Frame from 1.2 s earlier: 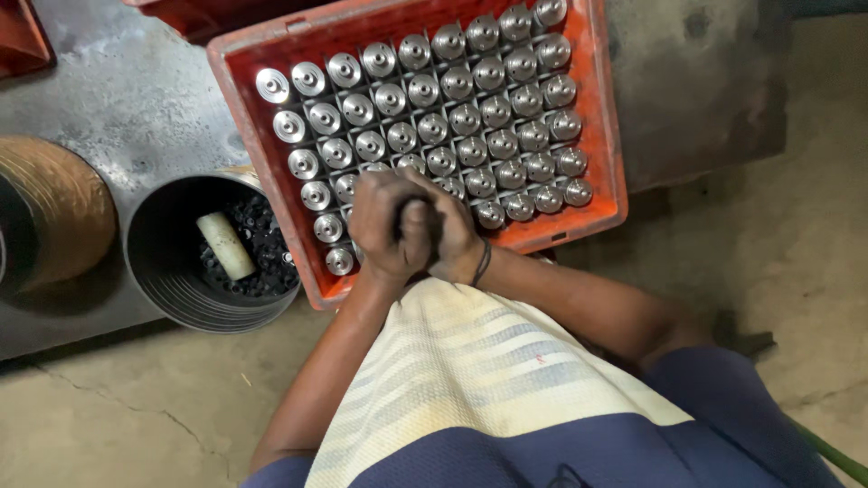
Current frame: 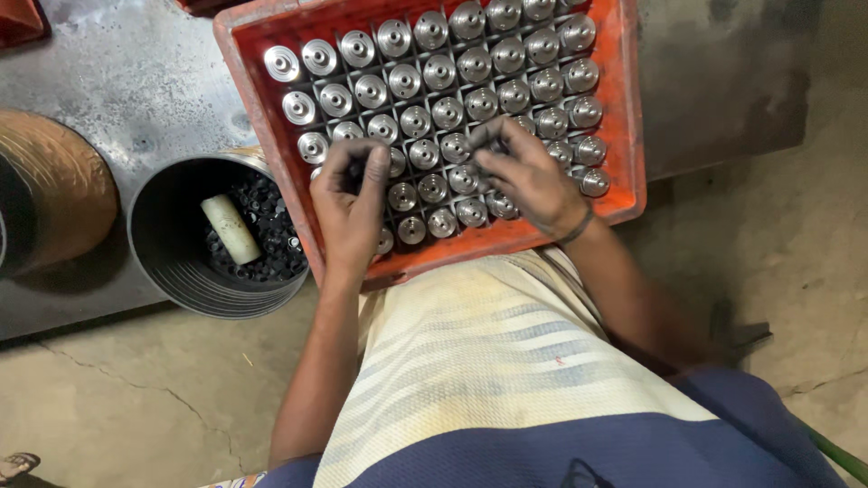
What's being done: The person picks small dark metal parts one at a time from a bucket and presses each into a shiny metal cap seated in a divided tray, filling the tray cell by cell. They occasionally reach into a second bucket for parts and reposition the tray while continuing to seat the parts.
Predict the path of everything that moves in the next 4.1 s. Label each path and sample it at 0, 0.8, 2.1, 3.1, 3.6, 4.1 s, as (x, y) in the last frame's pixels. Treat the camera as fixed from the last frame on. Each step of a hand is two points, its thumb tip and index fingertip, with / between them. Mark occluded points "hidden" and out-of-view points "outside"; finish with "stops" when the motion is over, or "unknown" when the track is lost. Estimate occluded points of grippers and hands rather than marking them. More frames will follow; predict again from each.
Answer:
handful of small dark metal parts: (355, 169) (402, 143) hidden (423, 184) (461, 180) (429, 145)
handful of small dark metal parts: (496, 146) (541, 130) (526, 209) (545, 174) (521, 166) (543, 141)
left hand: (383, 149)/(381, 149) (430, 142)/(420, 134) (483, 220)/(454, 219) (451, 197)/(436, 180) (468, 176)/(456, 171) (460, 158)/(455, 142)
right hand: (484, 151)/(477, 142) (512, 141)/(513, 130) (518, 216)/(512, 196) (524, 192)/(517, 169) (512, 177)/(507, 159) (506, 157)/(514, 141)

